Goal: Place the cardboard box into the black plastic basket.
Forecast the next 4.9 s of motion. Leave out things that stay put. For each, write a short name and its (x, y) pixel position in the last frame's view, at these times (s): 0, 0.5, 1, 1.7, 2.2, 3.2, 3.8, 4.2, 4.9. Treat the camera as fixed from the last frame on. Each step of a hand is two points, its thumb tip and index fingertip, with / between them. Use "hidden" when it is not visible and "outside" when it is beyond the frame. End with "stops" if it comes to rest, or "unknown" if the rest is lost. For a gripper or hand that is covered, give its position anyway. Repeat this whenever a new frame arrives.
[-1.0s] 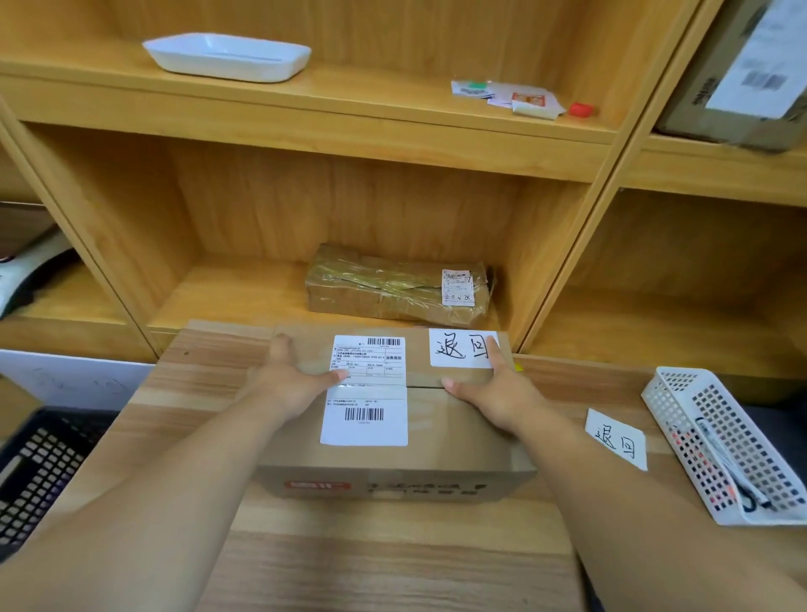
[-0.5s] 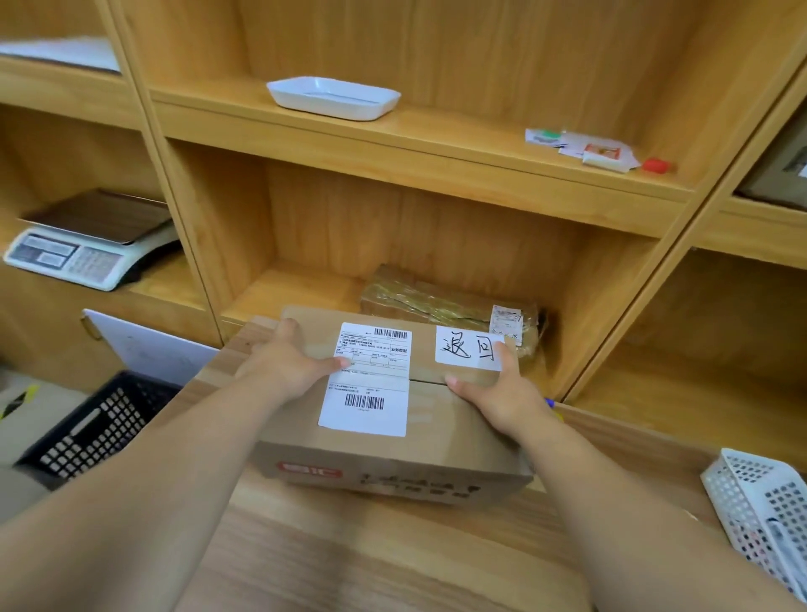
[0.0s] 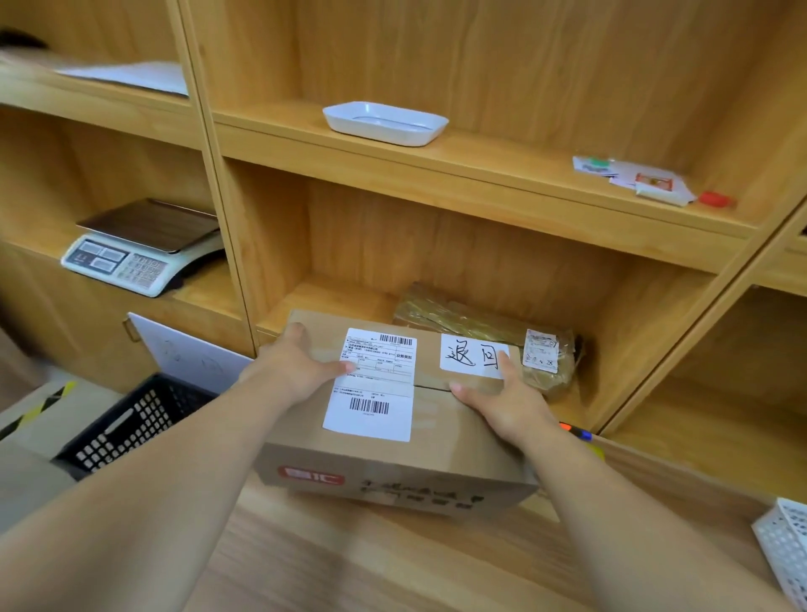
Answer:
cardboard box with white shipping label and handwritten sticker: (397, 408) (281, 353) (201, 341) (178, 332) (102, 302) (130, 395) (171, 440) (187, 457) (192, 462)
left hand: (355, 363)/(302, 327) (244, 307)/(212, 275) (170, 293)/(156, 261) (142, 288)/(126, 262) (78, 260)/(80, 235) (111, 372)/(98, 356) (153, 423)/(142, 405) (170, 440)/(158, 425) (176, 446)/(162, 422)
right hand: (452, 381)/(502, 347) (324, 330)/(392, 309) (242, 319)/(322, 304) (223, 305)/(288, 290) (144, 285)/(208, 276) (164, 388)/(205, 392) (197, 436)/(237, 432) (213, 455)/(247, 454) (218, 462)/(253, 459)

